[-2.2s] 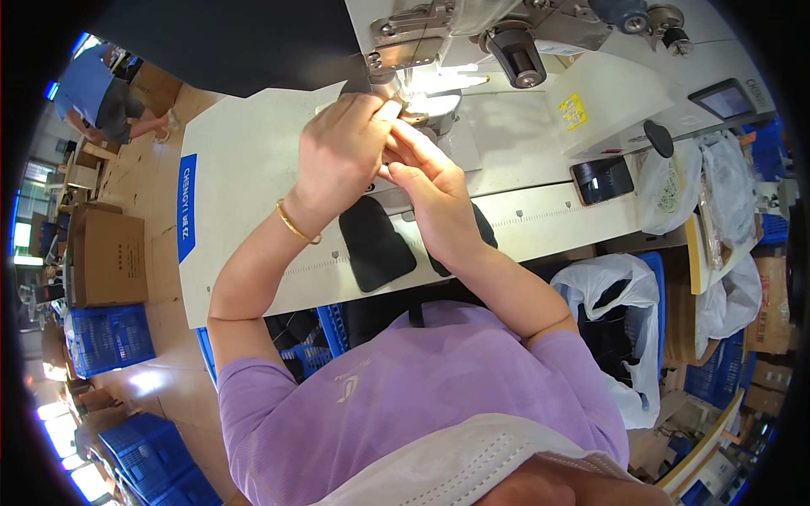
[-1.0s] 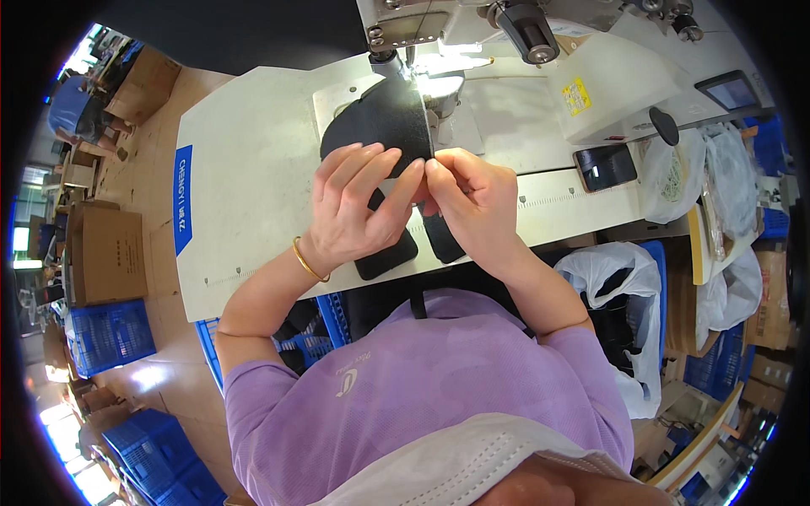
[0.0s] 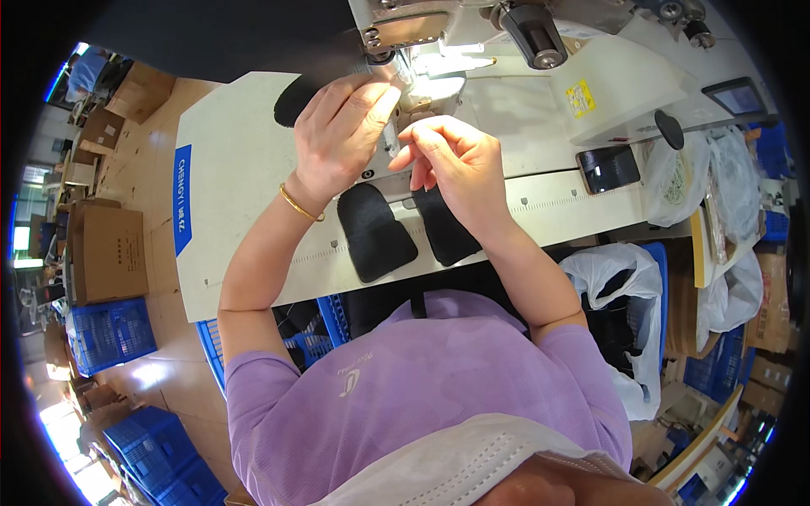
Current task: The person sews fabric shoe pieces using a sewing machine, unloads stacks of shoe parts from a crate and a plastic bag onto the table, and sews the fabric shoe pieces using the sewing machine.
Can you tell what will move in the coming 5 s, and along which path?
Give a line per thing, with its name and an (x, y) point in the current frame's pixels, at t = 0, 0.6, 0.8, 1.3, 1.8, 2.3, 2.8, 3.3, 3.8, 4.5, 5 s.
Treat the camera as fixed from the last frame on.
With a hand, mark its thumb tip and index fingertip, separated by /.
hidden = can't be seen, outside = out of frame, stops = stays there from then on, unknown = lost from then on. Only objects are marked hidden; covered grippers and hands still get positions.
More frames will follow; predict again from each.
black padded shoe tongue: (323, 91) (341, 116) (359, 101) (372, 134) (367, 102) (369, 103) hidden hidden hidden hidden hidden
black foam shoe tongue pad: (376, 233) (376, 233) (376, 233) (376, 233) (376, 233) (376, 233) (376, 233) (371, 234) (356, 201) (356, 167) (371, 95)
black fabric shoe tongue panel: (445, 225) (445, 225) (445, 225) (445, 225) (445, 225) (445, 225) (446, 206) (452, 201) (385, 201) (392, 158) hidden
left hand: (378, 113)/(390, 89) (387, 130)/(399, 89) (348, 116)/(365, 80) (384, 176)/(404, 141) (383, 130)/(401, 105) (387, 134)/(398, 104) (356, 38)/(358, 22) (385, 229)/(349, 206) (370, 172)/(365, 152) (352, 136)/(336, 117) (367, 65)/(362, 53)
right hand: (418, 134)/(403, 142) (411, 142)/(400, 151) (417, 147)/(404, 156) (411, 169)/(396, 172) (407, 136)/(388, 143) (404, 132)/(383, 131) (455, 220)/(478, 181) (470, 205)/(487, 186) (424, 188)/(407, 178) (432, 200)/(428, 205) (432, 125)/(422, 148)

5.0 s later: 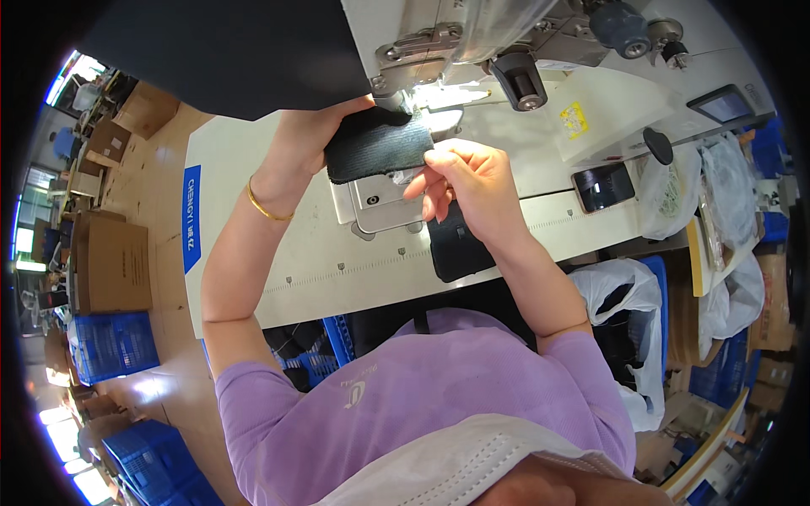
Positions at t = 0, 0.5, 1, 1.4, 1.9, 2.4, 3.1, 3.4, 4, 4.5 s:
black foam shoe tongue pad: (377, 137) (390, 134) (388, 138) (383, 125) (376, 116) (396, 146) (379, 166) (372, 153) (337, 131) (336, 134)
left hand: (371, 97)/(365, 84) (371, 116)/(360, 101) (381, 176)/(400, 150) (379, 162)/(391, 135) (383, 154)/(395, 123) (382, 159)/(400, 137) (391, 207)/(413, 196) (391, 184)/(409, 164) (380, 148)/(393, 130) (386, 153)/(394, 124)
right hand: (431, 154)/(422, 176) (426, 159)/(419, 178) (410, 201)/(390, 153) (388, 190)/(379, 131) unknown

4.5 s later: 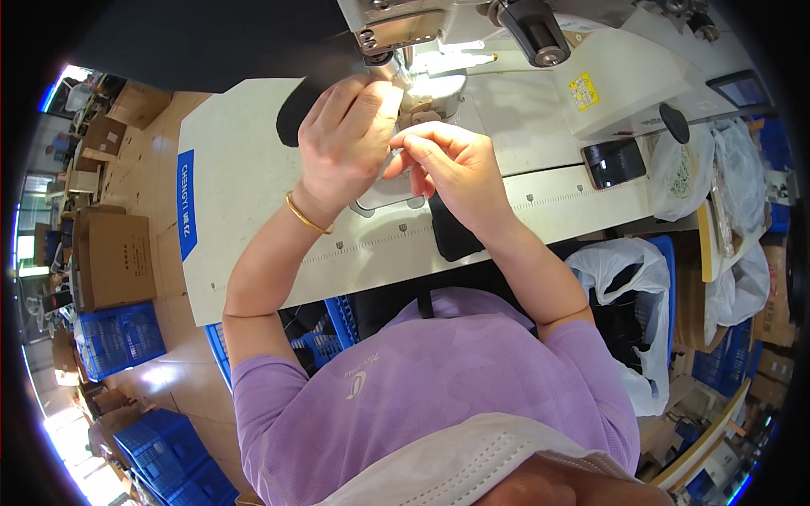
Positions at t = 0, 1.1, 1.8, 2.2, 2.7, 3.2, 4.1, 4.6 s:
black foam shoe tongue pad: (323, 101) (367, 128) (366, 101) (382, 118) hidden hidden hidden hidden
banded bundle of black pads: hidden hidden hidden hidden hidden (294, 364) (312, 352) (291, 364)
left hand: (383, 123)/(392, 91) (385, 176)/(408, 139) (379, 130)/(403, 101) (334, 90)/(331, 82) (276, 107)/(247, 86) (288, 352)/(282, 363) (323, 360)/(313, 332) (386, 373)/(362, 379)
right hand: (409, 140)/(392, 151) (407, 160)/(394, 166) (404, 129)/(383, 128) (449, 167)/(427, 165) (437, 251)/(425, 247) (361, 333)/(355, 332) (310, 356)/(299, 302) (312, 372)/(286, 303)

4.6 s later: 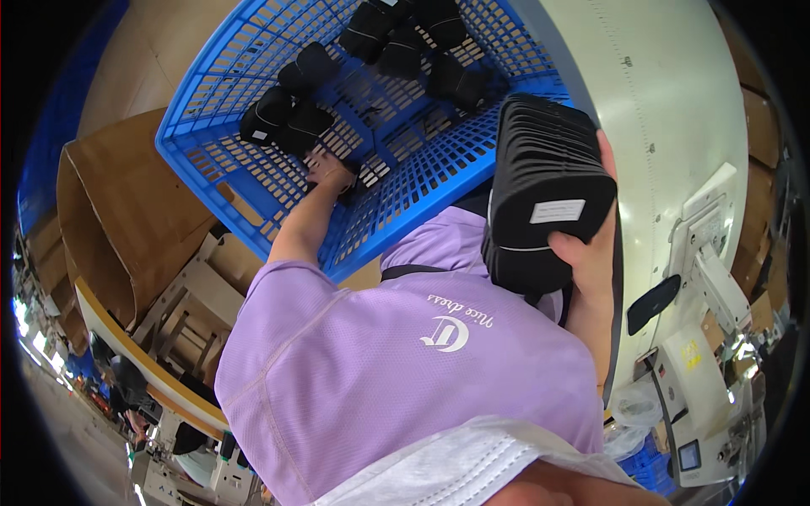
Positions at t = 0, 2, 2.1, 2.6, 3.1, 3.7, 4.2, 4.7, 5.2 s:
banded bundle of black pads: (547, 192) hidden hidden (720, 58) stops
banded bundle of black pads: (342, 177) (334, 88) (428, 129) (722, 142) (729, 115) stops
banded bundle of black pads: (286, 123) (286, 123) (286, 123) (311, 139) (392, 91) (598, 191) hidden hidden hidden
stack of black pads with label: (308, 68) (308, 68) (308, 68) (308, 68) (308, 68) (308, 68) (316, 68) (302, 73) (369, 89)
left hand: (353, 181)/(324, 154) (327, 109)/(323, 90) (433, 150)/(435, 88) (319, 155)/(292, 122) (358, 104)/(366, 82) (475, 138)/(501, 116) (332, 85)/(308, 55) (300, 82)/(291, 67) (329, 71)/(343, 53)
right hand: (543, 237)/(590, 131) (495, 202)/(538, 132) (428, 178)/(486, 83) (747, 152)/(730, 140) (539, 176)/(568, 113) (619, 156)/(615, 80) unknown

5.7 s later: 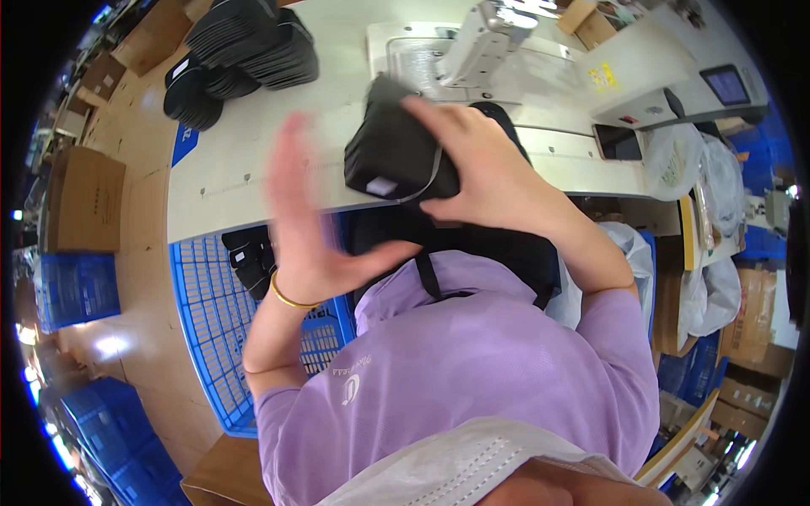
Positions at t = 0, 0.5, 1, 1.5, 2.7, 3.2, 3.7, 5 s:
stack of black pads with label: (399, 149) (522, 145) (579, 192) (510, 163) (447, 141) (405, 128) (459, 128) (459, 132)
white rubber band: (434, 171) (481, 154) hidden hidden hidden hidden hidden hidden
left hand: (404, 236)/(309, 126) (440, 150)/(453, 154) (539, 210)/(529, 154) (477, 188)/(453, 149) (371, 144)/(409, 151) (397, 188)/(367, 98) (455, 137)/(440, 143) (335, 156)/(326, 158)
right hand: (430, 195)/(428, 95) (518, 218)/(535, 181) (652, 138)/(644, 135) (676, 144)/(674, 148) (480, 166)/(432, 111) (405, 184)/(431, 79) (508, 197)/(510, 159) (598, 311)/(606, 310)

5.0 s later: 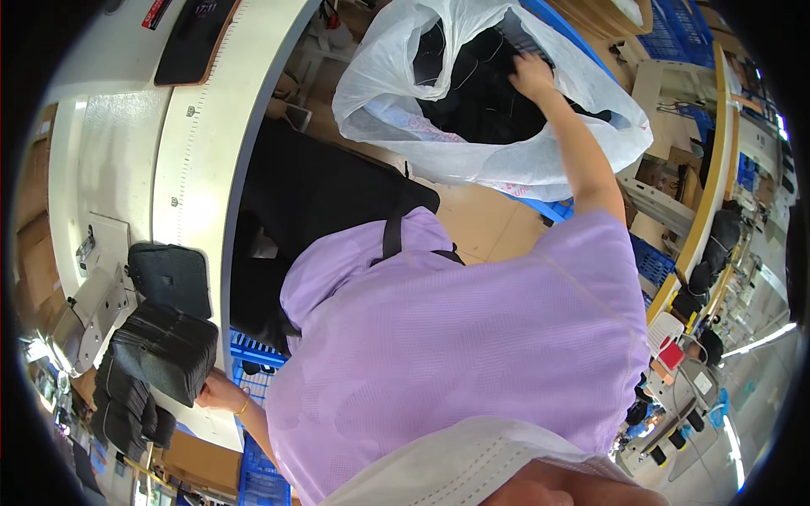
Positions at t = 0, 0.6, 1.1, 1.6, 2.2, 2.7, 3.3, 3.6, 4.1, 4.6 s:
banded bundle of black fabric panels: (445, 108) (442, 99) (444, 97) (447, 91) (474, 83) (127, 279) (108, 162) (87, 154) (84, 131) (59, 263)
loose stack of black fabric panels: hidden hidden hidden hidden hidden hidden hidden (111, 164) (151, 190) (145, 221)
left hand: (194, 367)/(196, 365) (192, 364)/(196, 366) (196, 364)/(199, 366) (196, 362)/(202, 366) (229, 347)/(206, 237) (91, 317)/(109, 245) (117, 173)/(83, 189) (86, 169)/(73, 182) (79, 137)/(78, 141) (60, 284)/(36, 261)
right hand: (506, 71)/(515, 59) (417, 82)/(423, 75) (428, 68)/(418, 88) (432, 64)/(419, 74) (522, 110)/(479, 56) (249, 305)/(128, 320) (127, 175)/(103, 102) (132, 169)/(88, 142) (192, 146)/(115, 157) (186, 195)/(104, 193)

